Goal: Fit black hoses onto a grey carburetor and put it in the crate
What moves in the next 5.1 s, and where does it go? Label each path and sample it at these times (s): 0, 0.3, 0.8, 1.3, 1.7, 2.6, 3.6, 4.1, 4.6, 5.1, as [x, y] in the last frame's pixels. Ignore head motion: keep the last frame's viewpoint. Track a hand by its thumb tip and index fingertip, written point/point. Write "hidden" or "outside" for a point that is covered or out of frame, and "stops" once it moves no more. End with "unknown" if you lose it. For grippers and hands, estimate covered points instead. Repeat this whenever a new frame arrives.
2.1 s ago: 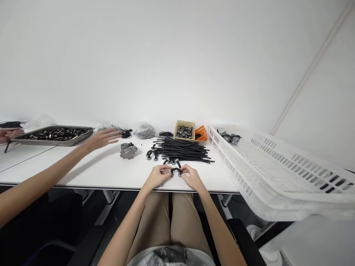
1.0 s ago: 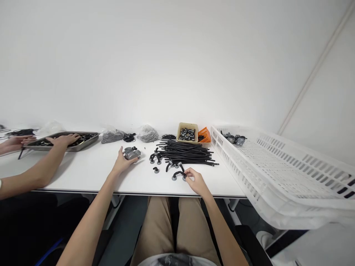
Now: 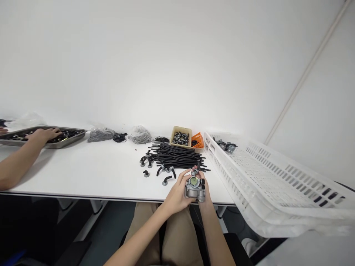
grey carburetor: [195, 187] [191, 183] [184, 185] [177, 185] [176, 184] [173, 183] stops
short black hose with grey cap: [199, 169] [198, 167] [189, 173] [184, 170] [181, 168] [181, 170] stops
left hand: [193, 198]/[195, 177] [189, 195]/[188, 170] [193, 191]/[184, 171] [179, 186]/[177, 174] [174, 182]/[175, 170] [175, 192]/[176, 174] stops
right hand: [198, 170]/[193, 168] [196, 170]/[193, 168] [189, 175]/[188, 173] [183, 174]/[181, 171] [182, 173]/[179, 170] [180, 175]/[178, 170] [178, 174]/[178, 170] [178, 175]/[177, 170] [181, 176]/[180, 167] [176, 178]/[180, 166]

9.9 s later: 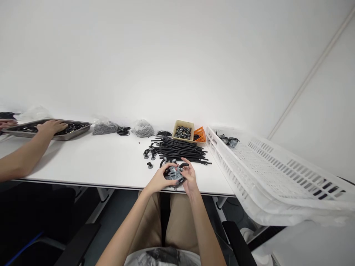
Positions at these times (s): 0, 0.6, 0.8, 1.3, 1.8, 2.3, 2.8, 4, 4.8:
left hand: [178, 182]/[178, 167] [178, 180]/[177, 166] [178, 181]/[177, 166] [178, 181]/[177, 167] [178, 179]/[177, 166] [179, 180]/[177, 166] [178, 179]/[177, 166] [178, 180]/[177, 166] [174, 183]/[175, 160]
right hand: [180, 170]/[182, 159] [182, 170]/[184, 159] [181, 170]/[182, 159] [183, 168]/[184, 161] [181, 167]/[180, 160] [180, 168]/[182, 161] [181, 169]/[180, 160] [180, 164]/[179, 162] [175, 167]/[173, 166]

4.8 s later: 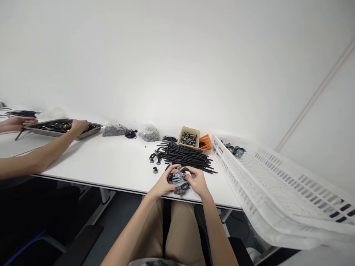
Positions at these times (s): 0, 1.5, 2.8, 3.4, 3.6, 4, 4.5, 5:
grey carburetor: [179, 181] [166, 172] [168, 174] [168, 173] [167, 173] stops
long black hose: hidden [204, 150] [199, 189] [198, 191] [196, 192] [190, 197] [186, 200] [200, 186]
left hand: [180, 189]/[181, 166] [163, 163]/[171, 161] [165, 164]/[169, 163] [164, 163]/[167, 162] [163, 163]/[166, 161] [159, 164]/[162, 162] [155, 163]/[160, 162] [157, 162]/[162, 161]
right hand: [181, 173]/[179, 171] [208, 152]/[203, 146] [180, 179]/[178, 183] [179, 182]/[177, 184] [177, 183]/[176, 186] [175, 183]/[175, 187] [173, 179]/[174, 184] [181, 177]/[177, 178]

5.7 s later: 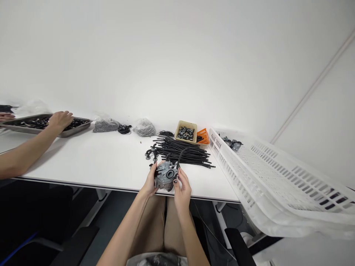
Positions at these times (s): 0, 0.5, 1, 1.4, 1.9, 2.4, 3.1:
grey carburetor: [166, 176] [162, 183] [169, 176] [170, 172] [168, 171] [168, 172] [167, 192]
short black hose with grey cap: hidden hidden hidden [178, 173] [178, 167] [178, 167] [171, 178]
long black hose: [184, 152] [165, 161] [155, 172] [166, 184] [171, 174] [171, 177] [168, 197]
left hand: [159, 160]/[167, 163] [160, 164]/[165, 171] [167, 163]/[170, 165] [166, 165]/[166, 163] [165, 165]/[164, 163] [164, 168]/[163, 164] [163, 188]/[160, 183]
right hand: [175, 179]/[176, 170] [170, 181]/[172, 167] [180, 172]/[181, 164] [177, 183]/[175, 185] [179, 182]/[176, 181] [178, 181]/[178, 185] [172, 199]/[176, 181]

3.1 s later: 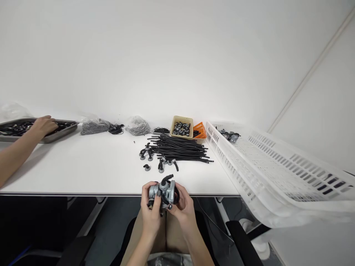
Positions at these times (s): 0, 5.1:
grey carburetor: [164, 195] [238, 137]
right hand: [168, 203]/[172, 182] [240, 132]/[242, 133]

